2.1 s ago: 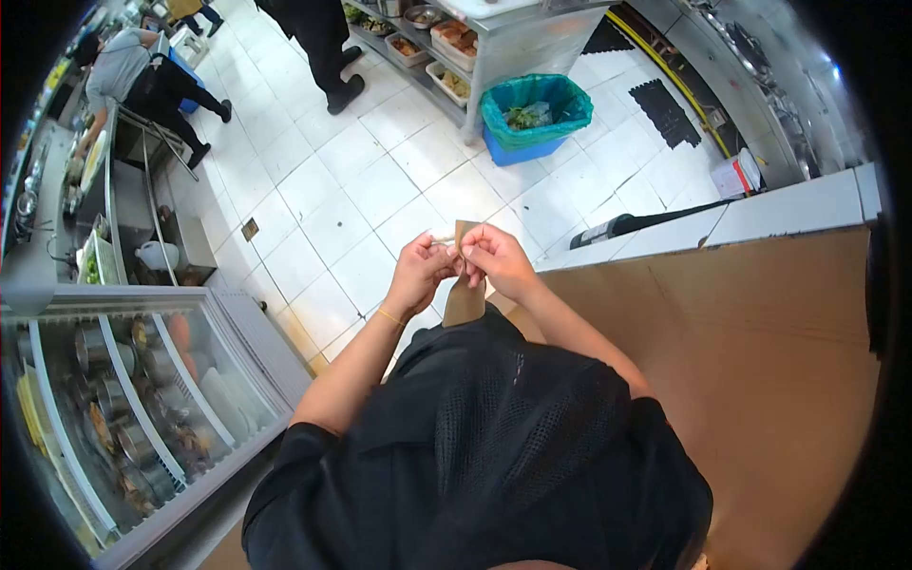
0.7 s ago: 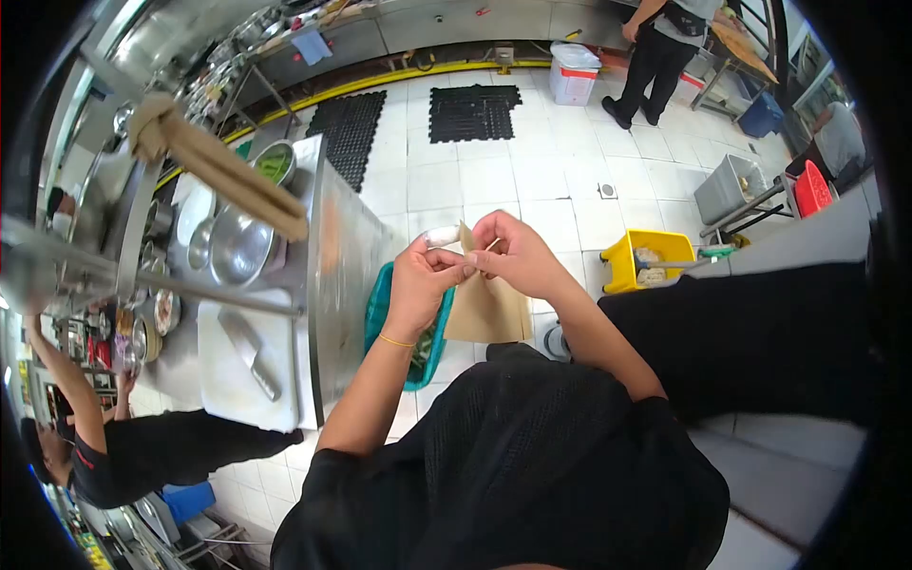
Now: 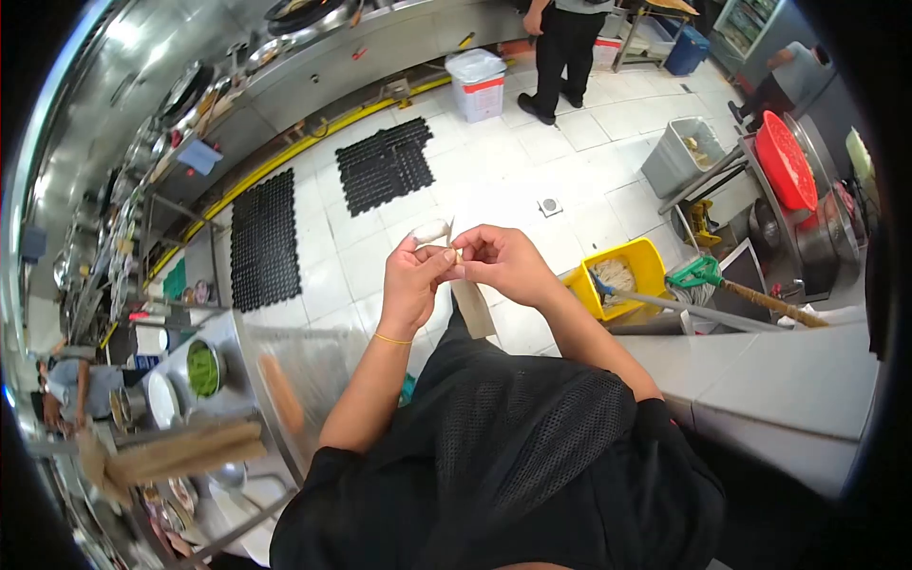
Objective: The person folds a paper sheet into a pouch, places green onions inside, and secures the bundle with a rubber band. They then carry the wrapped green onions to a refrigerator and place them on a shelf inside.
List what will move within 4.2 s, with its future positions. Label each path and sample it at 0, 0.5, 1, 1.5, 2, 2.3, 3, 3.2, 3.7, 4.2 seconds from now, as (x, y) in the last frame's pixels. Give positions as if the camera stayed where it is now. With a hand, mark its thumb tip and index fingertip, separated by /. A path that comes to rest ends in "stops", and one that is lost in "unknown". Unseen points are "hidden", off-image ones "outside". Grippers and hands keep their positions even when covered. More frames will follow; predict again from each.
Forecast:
brown paper bag: (470, 296) (510, 142) (566, 85) (624, 59) (652, 51) (673, 54) (710, 46) (717, 48) (736, 47) (745, 56)
left hand: (449, 247)/(444, 226) (505, 108)/(509, 98) (565, 59)/(564, 57) (617, 39)/(615, 38) (652, 38)/(649, 41) (677, 45)/(675, 47) (711, 40)/(710, 40) (719, 45)/(718, 45) (732, 43)/(741, 52) (750, 54)/(748, 54)
right hand: (458, 265)/(454, 247) (512, 117)/(509, 112) (567, 69)/(566, 65) (619, 44)/(617, 45) (653, 40)/(652, 43) (677, 47)/(678, 48) (712, 44)/(711, 43) (718, 46)/(719, 46) (755, 57)/(761, 61) (753, 61)/(755, 63)

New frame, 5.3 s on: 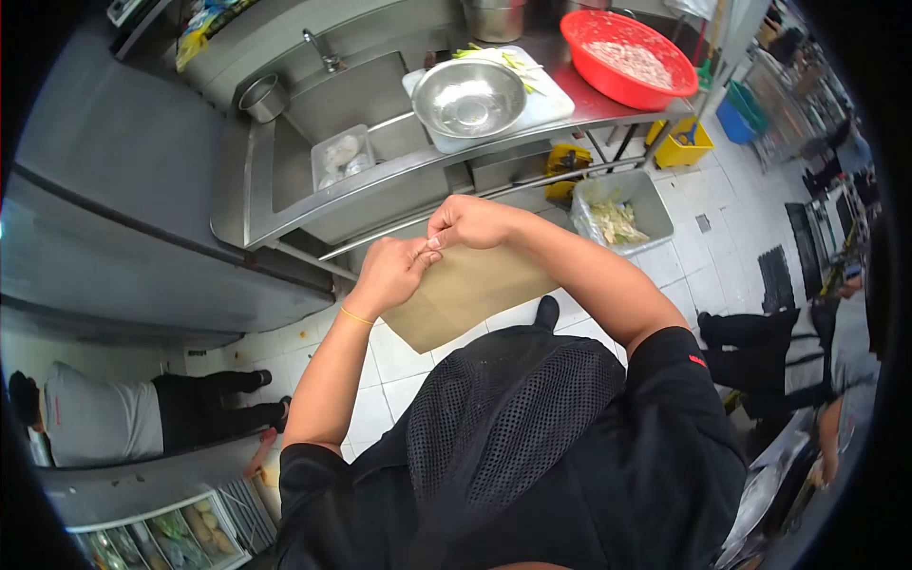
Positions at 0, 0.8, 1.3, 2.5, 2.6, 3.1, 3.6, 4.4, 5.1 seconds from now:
brown paper bag: (467, 289) (449, 315) (454, 309) (484, 299) (492, 282) (498, 302) (513, 304) (512, 290) (563, 253)
torn piece of brown paper: hidden hidden hidden hidden hidden hidden hidden (415, 289) (507, 219)
left hand: (438, 251)/(426, 251) (425, 274)/(417, 273) (424, 274)/(411, 272) (435, 292)/(426, 274) (440, 286)/(430, 272) (443, 276)/(429, 264) (449, 269)/(435, 257) (427, 260)/(421, 252) (513, 217)/(513, 214)
right hand: (431, 244)/(439, 245) (420, 263)/(425, 269) (434, 276)/(439, 263) (468, 279)/(452, 261) (468, 277)/(457, 256) (458, 286)/(467, 267) (470, 285)/(473, 266) (479, 247)/(487, 236) (603, 222)/(595, 214)

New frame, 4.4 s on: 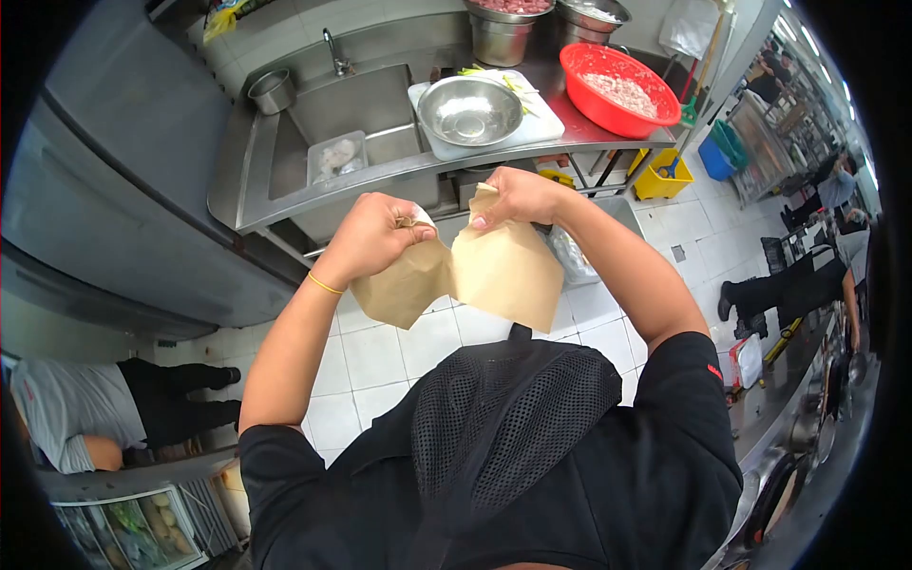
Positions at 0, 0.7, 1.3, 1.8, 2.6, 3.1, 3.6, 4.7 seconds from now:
brown paper bag: (504, 271) (548, 253) (599, 210) (605, 243) (546, 68) (478, 65) (475, 74) (478, 94)
torn piece of brown paper: (402, 282) (492, 230) (550, 222) (589, 218) (589, 218) (589, 218) hidden hidden
left hand: (430, 231)/(424, 226) (502, 220)/(502, 218) (574, 172)/(570, 174) (537, 208)/(534, 212) (529, 69)/(521, 49) (489, 75)/(485, 53) (477, 73)/(465, 71) (479, 71)/(475, 78)
right hand: (477, 228)/(484, 221) (586, 227)/(578, 221) (615, 214)/(610, 213) (622, 235)/(621, 241) (578, 75)/(574, 60) (479, 64)/(473, 69) (486, 74)/(475, 74) (479, 85)/(482, 90)

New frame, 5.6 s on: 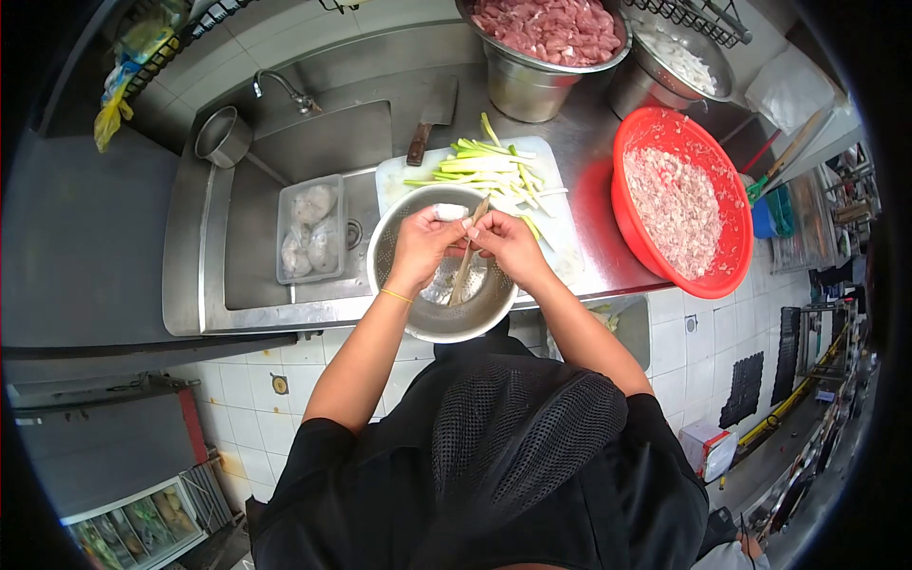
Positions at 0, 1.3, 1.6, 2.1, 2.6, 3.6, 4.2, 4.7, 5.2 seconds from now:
brown paper bag: (465, 256) (466, 261) (474, 255) (487, 260) (485, 270) (481, 272) (485, 277) (490, 285) (499, 269)
left hand: (467, 215)/(463, 215) (467, 225)/(463, 210) (470, 222)/(462, 203) (483, 227)/(473, 207) (488, 234)/(479, 215) (486, 226)/(479, 211) (479, 222)/(474, 204) (485, 227)/(476, 208) (482, 242)/(455, 194)
right hand: (469, 225)/(473, 233) (475, 233)/(474, 235) (485, 231)/(484, 234) (497, 224)/(496, 224) (503, 219)/(503, 218) (498, 223)/(495, 224) (486, 234)/(484, 209) (498, 229)/(496, 225) (500, 219)/(498, 216)

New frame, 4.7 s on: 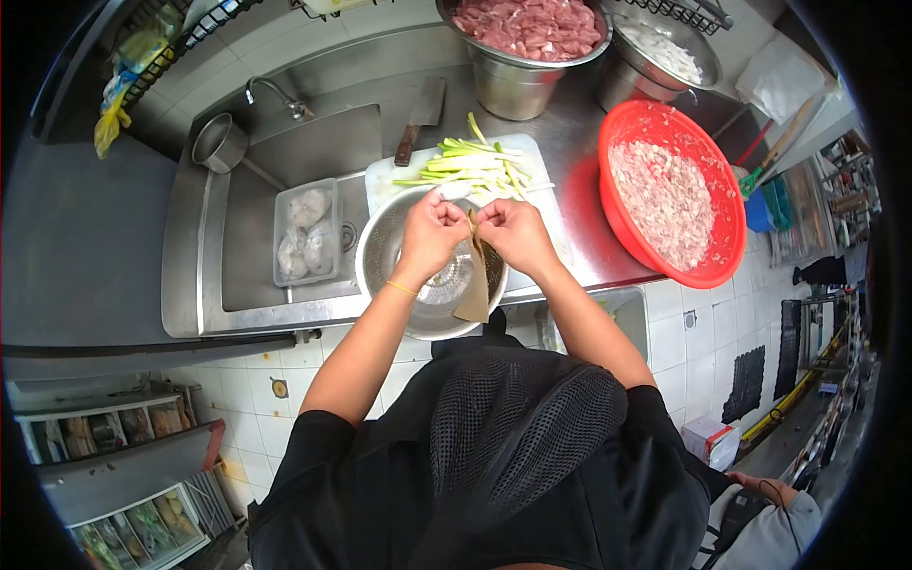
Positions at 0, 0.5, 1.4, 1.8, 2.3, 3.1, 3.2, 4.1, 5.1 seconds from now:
brown paper bag: (475, 278) (480, 261) (465, 268) (485, 240) (455, 304) (239, 303) (222, 313) (327, 315) (408, 262)
steel colander bowl: (432, 262) (432, 262) (432, 262) (432, 262) (432, 262) (434, 265) (433, 264) (360, 213) (360, 213)
handful of green onions: (476, 168) (476, 168) (476, 168) (476, 168) (476, 168) (476, 168) (476, 168) (476, 168) (489, 208)
left hand: (467, 221)/(458, 203) (464, 235)/(436, 189) (453, 239)/(449, 216) (506, 299)/(512, 266) (420, 284)/(421, 262) (190, 339)/(184, 315) (193, 355)/(185, 334) (283, 328)/(275, 310) (370, 270)/(369, 247)
right hand: (480, 223)/(479, 220) (478, 211)/(477, 209) (489, 241)/(491, 231) (494, 233)/(482, 225) (443, 269)/(434, 250) (495, 249)/(519, 257) (483, 259)/(490, 265) (448, 230)/(436, 197) (525, 202)/(525, 180)

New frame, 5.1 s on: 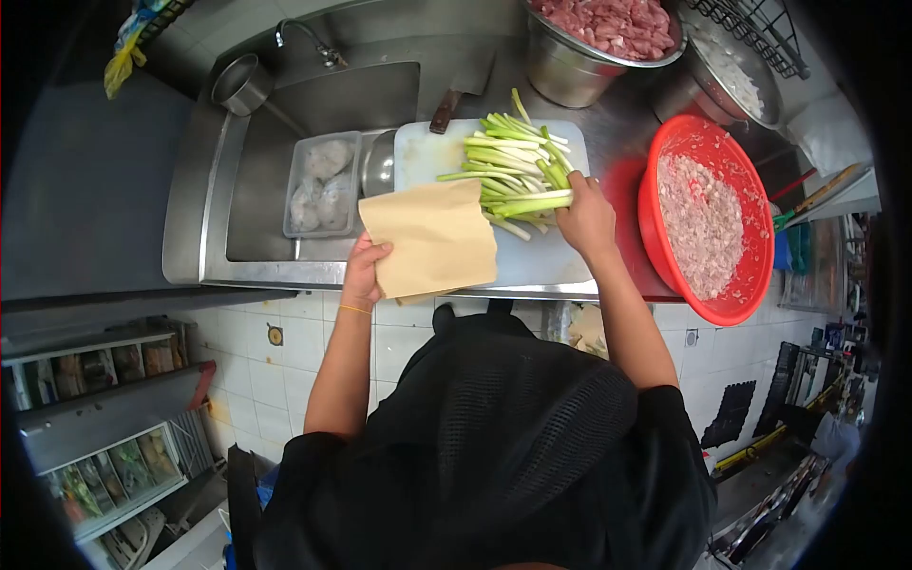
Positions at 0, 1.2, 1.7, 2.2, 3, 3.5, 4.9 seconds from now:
brown paper bag: (430, 239) (466, 236) (470, 225) (467, 230) (451, 231) (460, 227) (458, 239)
handful of green onions: (530, 202) (528, 255) (546, 245) (542, 250) (522, 247) hidden hidden
left hand: (389, 242)/(391, 216) (422, 198)/(439, 194) (414, 193)/(435, 189) (424, 201)/(443, 199) (390, 214)/(409, 219) (443, 260)/(436, 228) (441, 244)/(438, 220)
right hand: (565, 198)/(569, 175) (523, 262)/(512, 242) (547, 253)/(533, 221) (526, 248)/(514, 229) (530, 258)/(517, 233) (524, 238)/(514, 228) (522, 208)/(516, 185)

